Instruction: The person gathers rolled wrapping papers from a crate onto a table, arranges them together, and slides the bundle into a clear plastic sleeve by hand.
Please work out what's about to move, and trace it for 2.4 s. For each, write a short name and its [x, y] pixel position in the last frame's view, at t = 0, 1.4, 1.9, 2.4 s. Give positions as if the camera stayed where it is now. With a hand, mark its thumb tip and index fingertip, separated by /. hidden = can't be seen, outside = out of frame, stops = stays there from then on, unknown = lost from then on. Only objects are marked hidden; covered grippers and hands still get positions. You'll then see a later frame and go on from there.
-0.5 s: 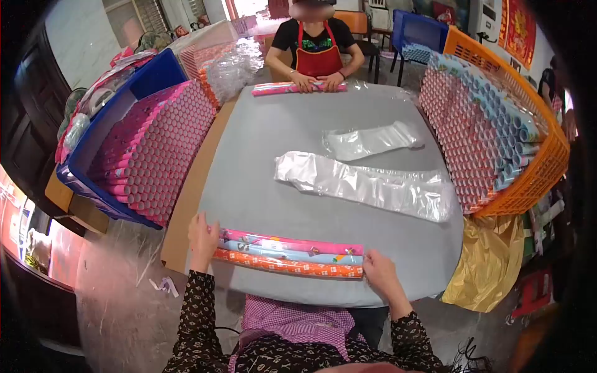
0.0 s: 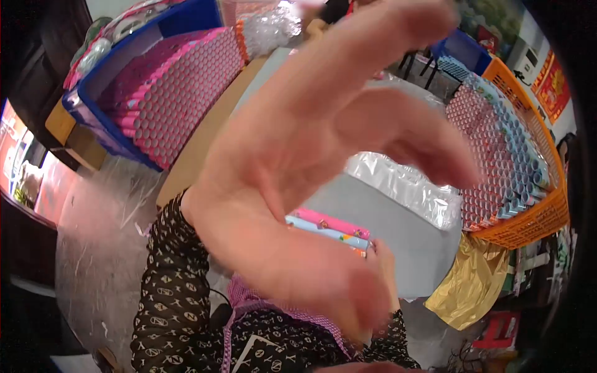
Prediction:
bundle of pink, blue and orange wrapping paper rolls in a clear sleeve: [300, 224] [288, 223] [291, 220] [297, 220]
left hand: [439, 46]/[410, 9] [304, 223]/[325, 195] [363, 269]/[370, 251] [367, 293]/[382, 269]

